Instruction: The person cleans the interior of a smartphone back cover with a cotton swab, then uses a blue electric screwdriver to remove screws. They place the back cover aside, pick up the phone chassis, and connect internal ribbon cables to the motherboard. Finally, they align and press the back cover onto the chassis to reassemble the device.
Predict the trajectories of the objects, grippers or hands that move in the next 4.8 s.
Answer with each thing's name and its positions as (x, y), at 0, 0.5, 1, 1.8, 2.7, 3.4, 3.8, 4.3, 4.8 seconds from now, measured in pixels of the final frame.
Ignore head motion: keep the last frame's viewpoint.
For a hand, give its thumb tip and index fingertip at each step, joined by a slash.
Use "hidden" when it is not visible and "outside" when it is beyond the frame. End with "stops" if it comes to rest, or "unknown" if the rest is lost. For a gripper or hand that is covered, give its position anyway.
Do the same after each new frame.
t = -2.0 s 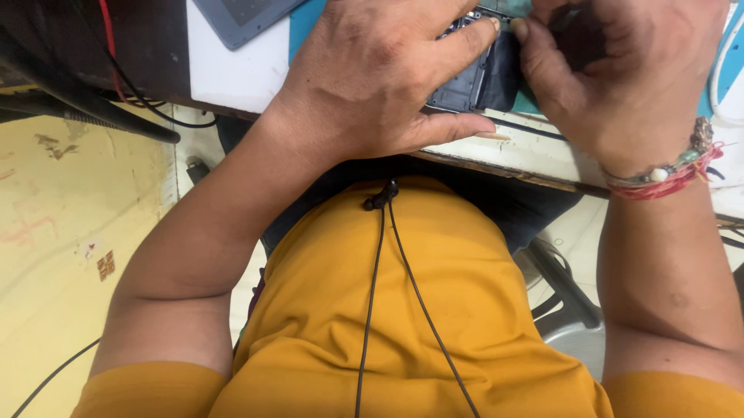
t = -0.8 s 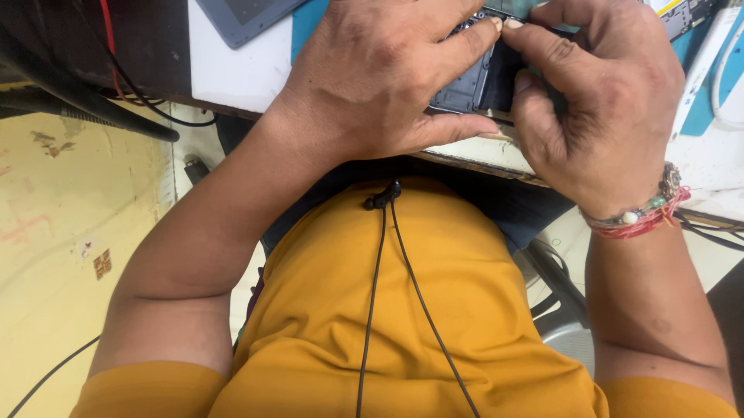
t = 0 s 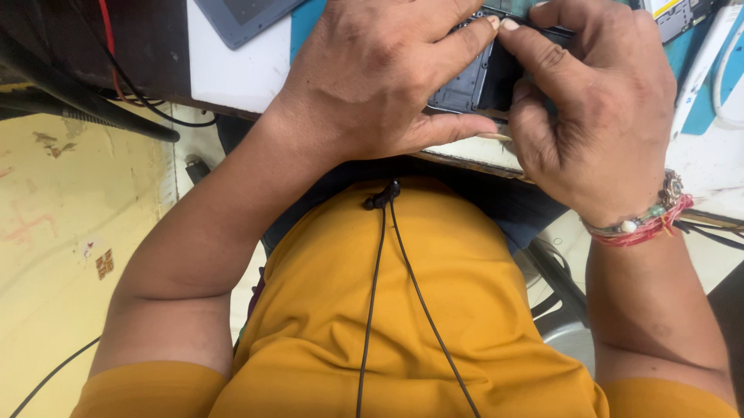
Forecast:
black phone mid-frame: (498, 70) (500, 72) (502, 73) (508, 77) (488, 86) (482, 86) (485, 89) (475, 120) (461, 131)
phone chassis with battery and screen: (665, 9) (665, 9) (665, 9) (665, 9) (665, 9) (665, 9) outside outside (537, 29)
left hand: (483, 128)/(476, 26) (476, 129)/(476, 29) (474, 131)/(478, 30) (473, 133)/(487, 33) (454, 139)/(465, 6) (437, 136)/(434, 47) (438, 139)/(435, 50) (426, 169)/(406, 74) (409, 178)/(383, 83)
right hand: (553, 101)/(525, 54) (558, 104)/(527, 52) (551, 100)/(523, 49) (555, 119)/(544, 64) (628, 11)/outside (586, 20)/outside (579, 36)/outside outside (566, 65)/(567, 29)

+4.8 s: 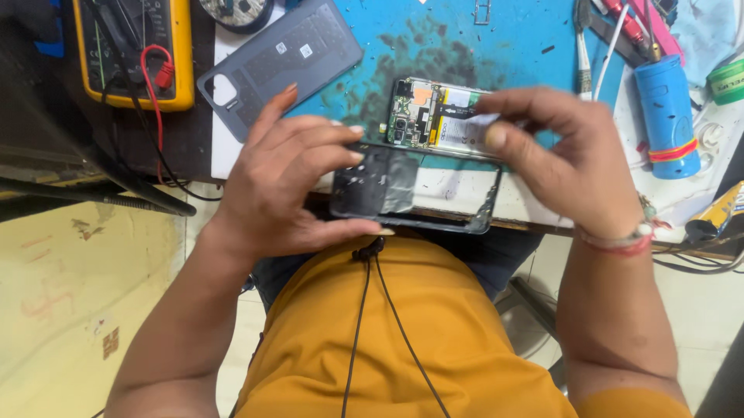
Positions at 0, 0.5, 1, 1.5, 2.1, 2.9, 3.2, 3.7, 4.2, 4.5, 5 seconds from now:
black phone mid-frame: (416, 188) (485, 33) (460, 126) (456, 126) (452, 121) (457, 121) (467, 121) (471, 131) (486, 139) (499, 140) (533, 99)
phone chassis with battery and screen: (453, 118) (456, 122) (468, 128) (464, 129) (452, 129) (455, 128) (466, 127) (470, 137) (485, 145) (498, 146) (532, 110)
left hand: (381, 226)/(352, 158) (411, 174)/(380, 61) (413, 172)/(414, 84) (408, 167)/(410, 100) (418, 155)/(436, 115) (421, 134)/(444, 113) (426, 126)/(449, 105) (430, 142)/(445, 114) (465, 149)/(484, 124) (453, 145)/(476, 124) (462, 118)/(486, 82)
right hand: (491, 134)/(490, 107) (540, 92)/(534, 80) (487, 172)/(482, 156) (452, 181)/(475, 124) (465, 140)/(478, 121) (476, 124)/(473, 119) (488, 120)/(488, 112) (499, 130)/(515, 110) (509, 148)/(534, 128) (503, 144)/(528, 125) (594, 112)/(621, 96)

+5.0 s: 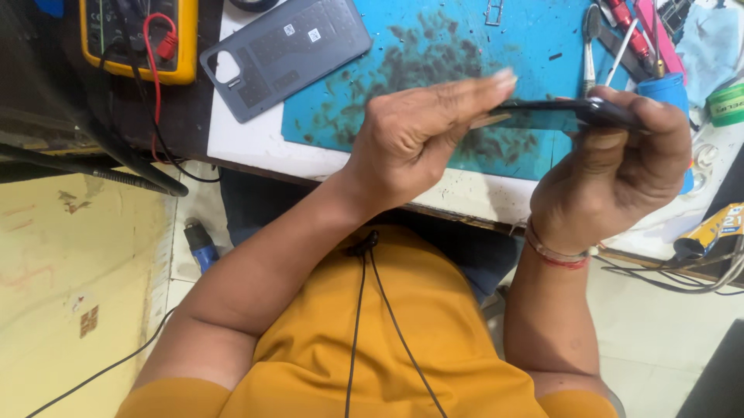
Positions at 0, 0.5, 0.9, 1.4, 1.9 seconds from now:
black phone mid-frame: (552, 106) (569, 98) (564, 104) (509, 66) (448, 79)
phone chassis with battery and screen: (552, 115) (570, 108) (564, 116) (462, 59) (433, 96)
left hand: (481, 119)/(511, 83) (474, 115)/(503, 90) (471, 127)/(496, 89) (436, 79)/(443, 60) (426, 94)/(429, 74)
right hand: (609, 124)/(636, 110) (636, 134)/(657, 119) (652, 119)/(679, 99) (490, 132)/(514, 103) (472, 138)/(498, 118)

